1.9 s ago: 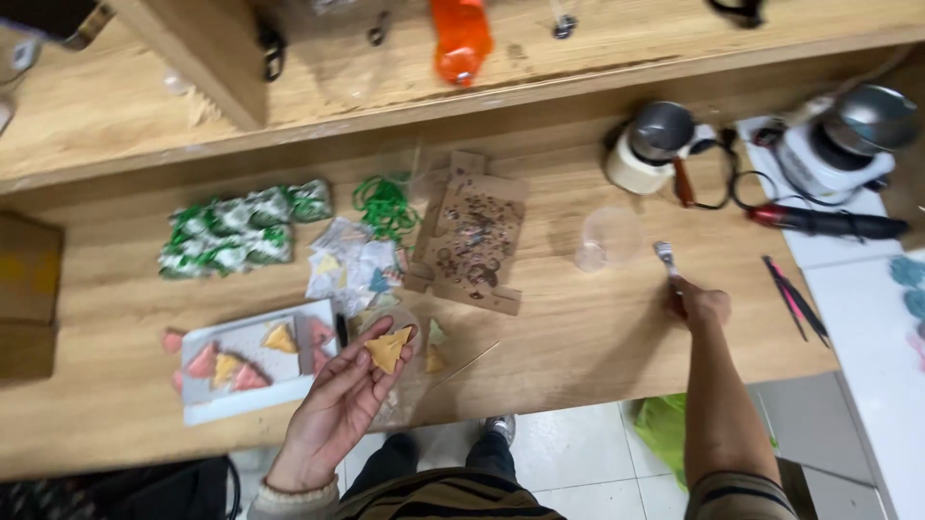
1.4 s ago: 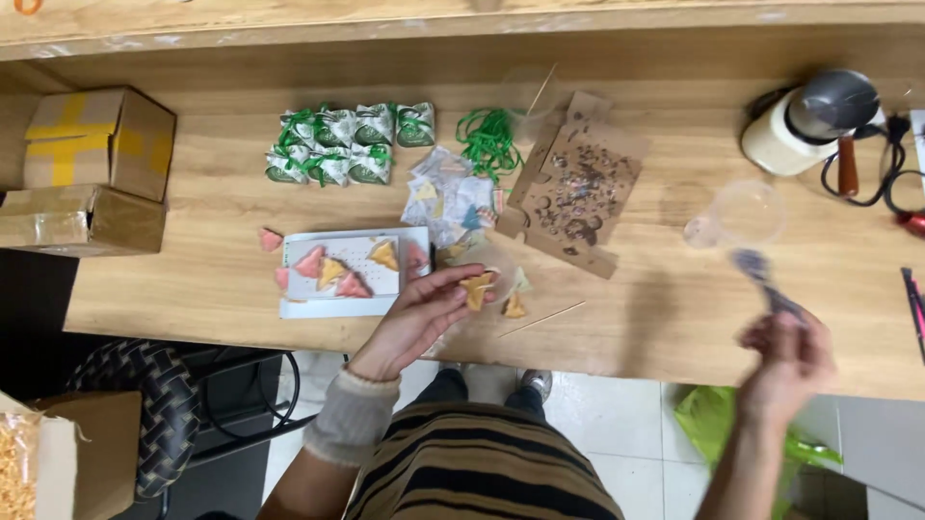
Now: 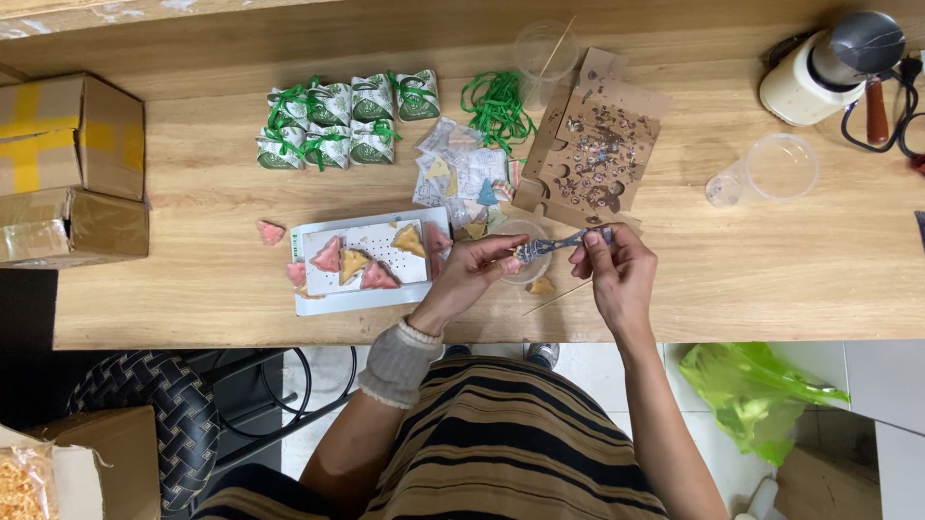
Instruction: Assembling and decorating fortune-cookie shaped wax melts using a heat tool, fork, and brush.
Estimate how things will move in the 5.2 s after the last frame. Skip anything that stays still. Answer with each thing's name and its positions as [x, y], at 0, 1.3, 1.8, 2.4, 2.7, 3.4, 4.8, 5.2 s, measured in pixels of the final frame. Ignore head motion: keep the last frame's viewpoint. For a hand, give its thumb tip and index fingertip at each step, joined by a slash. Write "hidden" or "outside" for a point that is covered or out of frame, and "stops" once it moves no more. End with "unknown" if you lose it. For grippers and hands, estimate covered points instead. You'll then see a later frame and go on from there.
left hand: [519, 264]/[528, 239] [508, 261]/[519, 243] [509, 262]/[520, 243] [505, 262]/[511, 243] [502, 264]/[508, 244] [518, 255]/[518, 220] [509, 236]/[528, 226] [502, 231]/[522, 224]

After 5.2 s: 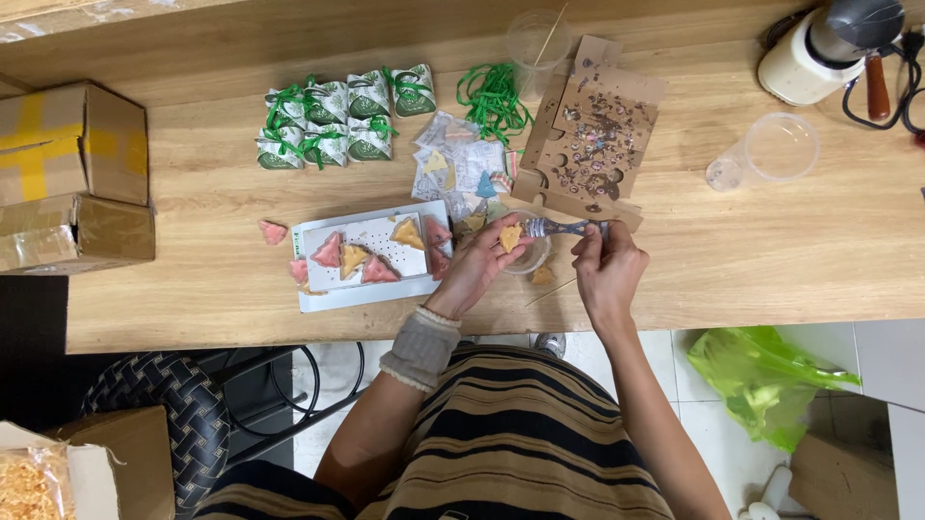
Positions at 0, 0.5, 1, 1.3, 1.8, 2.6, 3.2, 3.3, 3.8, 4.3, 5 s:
metal fork: [567, 228] [564, 230] [559, 235] [550, 239] [549, 238] [551, 235] [561, 234] [557, 238] [560, 236] [562, 237] [582, 226]
right hand: [590, 224]/[585, 237] [588, 225]/[586, 232] [579, 227]/[582, 238] [573, 230]/[573, 240] [569, 231]/[569, 242] [575, 225]/[573, 235] [586, 227]/[579, 238] [580, 229]/[573, 241] [585, 227]/[577, 239] [592, 227]/[582, 238] [608, 223]/[599, 234]

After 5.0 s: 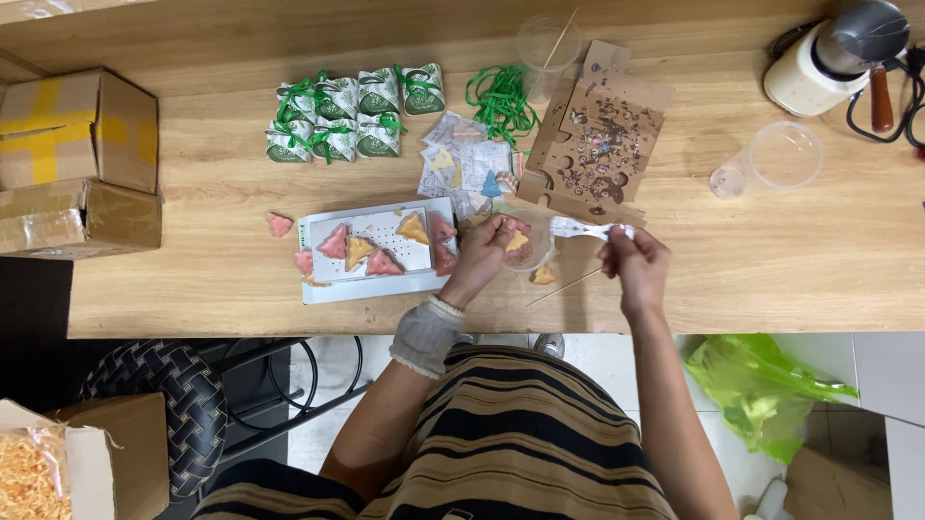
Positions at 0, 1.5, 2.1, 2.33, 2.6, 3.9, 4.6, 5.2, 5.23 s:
yellow tree-shaped wax melt: [517, 241] [530, 234] [527, 234] [536, 223] [531, 222] [500, 239] [499, 229] stops
metal fork: [591, 230] [647, 271] stops
thin black brush: hidden [907, 259] [844, 253] [814, 270] [714, 268] [580, 241] [550, 250] stops
left hand: [512, 223]/[525, 230] [508, 208]/[536, 219] [510, 209]/[536, 220] [516, 198]/[543, 208] [511, 200]/[538, 210] [494, 221]/[510, 226] [488, 211]/[503, 218] stops
right hand: [618, 228]/[608, 239] [840, 280]/[847, 277] [845, 267]/[858, 266] [811, 283]/[820, 264] [720, 315]/[708, 279] [591, 236]/[579, 237] [568, 253]/[557, 249] [560, 256]/[553, 251] [559, 257]/[553, 251]

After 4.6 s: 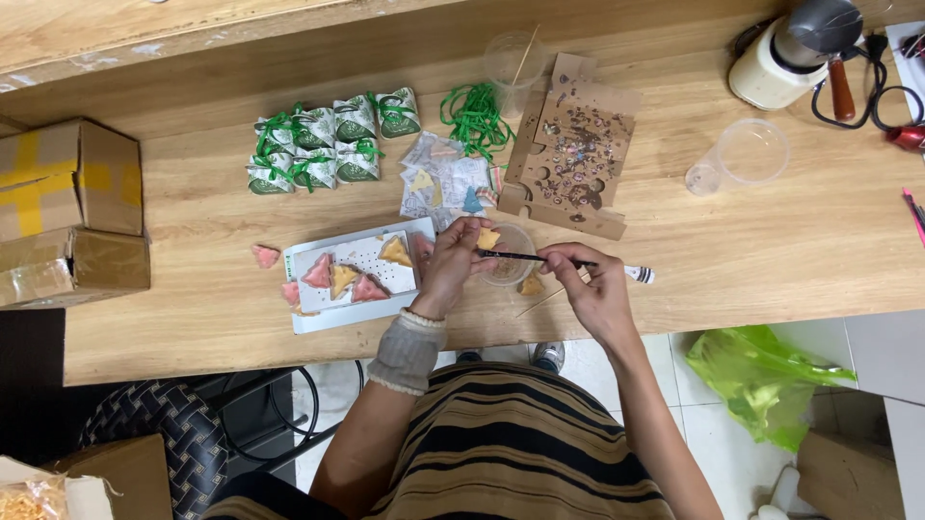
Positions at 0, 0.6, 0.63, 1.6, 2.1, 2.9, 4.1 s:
thin black brush: [535, 257] [534, 263] [535, 263] [555, 248] [564, 250] [574, 245] [558, 240]
right hand: [554, 257]/[543, 254] [546, 261]/[539, 256] [545, 262]/[539, 256] [576, 245]/[563, 242] [573, 248]/[562, 244] [581, 240]/[570, 241] [575, 233]/[564, 234]

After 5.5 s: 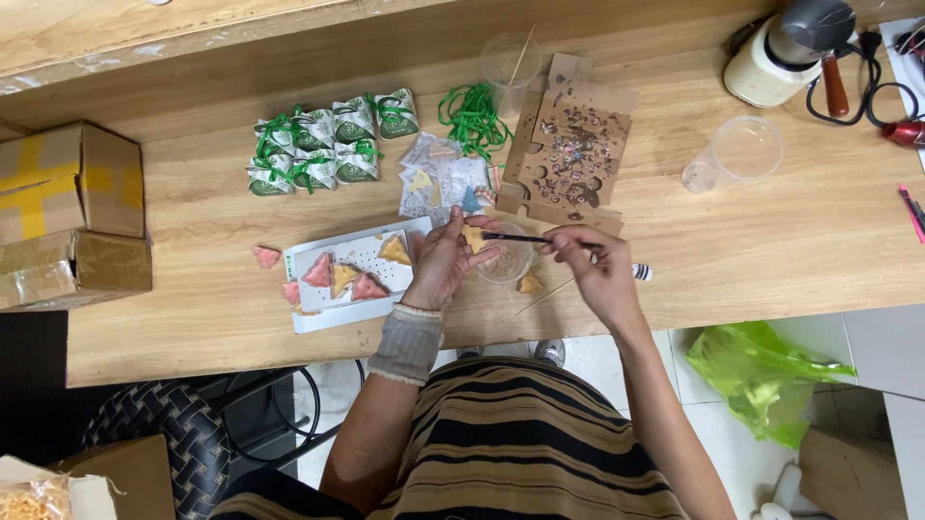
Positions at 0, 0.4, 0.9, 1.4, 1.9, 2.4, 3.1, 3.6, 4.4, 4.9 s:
yellow tree-shaped wax melt: [473, 237] [475, 236] [468, 248] [473, 253] [483, 249] [467, 260] [480, 254] [488, 245] [493, 235] [490, 244]
thin black brush: [541, 240] [532, 243] [546, 237] [546, 247] [558, 237] [560, 241] [553, 221] [571, 225] [552, 240] [565, 226]
left hand: [454, 208]/[485, 221] [460, 210]/[484, 219] [464, 224]/[491, 214] [474, 227]/[495, 214] [490, 230]/[510, 212] [471, 238]/[488, 223] [476, 230]/[498, 215] [483, 221]/[499, 209] [488, 211]/[504, 204] [494, 222]/[511, 212]
right hand: [559, 239]/[549, 237] [548, 242]/[538, 240] [566, 245]/[556, 233] [562, 245]/[552, 240] [549, 233]/[551, 228] [565, 235]/[555, 228] [558, 214]/[550, 202] [572, 216]/[565, 203] [552, 232]/[548, 218] [571, 219]/[564, 215]

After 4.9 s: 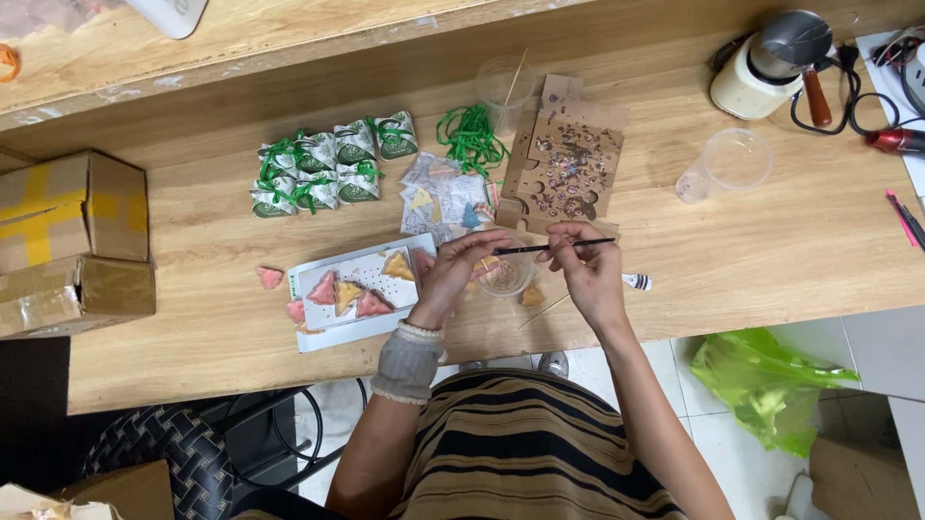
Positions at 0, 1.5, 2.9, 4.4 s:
yellow tree-shaped wax melt: [483, 264] hidden [369, 281] [369, 281]
thin black brush: [554, 246] [559, 254] [603, 245] [626, 275]
pink tree-shaped wax melt: [423, 260] [423, 260] hidden [466, 270]
left hand: [486, 243]/[503, 233] [391, 244]/[383, 247] [458, 263]/[447, 238] [486, 288]/[466, 239]
right hand: [559, 239]/[552, 235] [556, 246]/[550, 241] [599, 239]/[594, 230] [571, 289]/[575, 301]

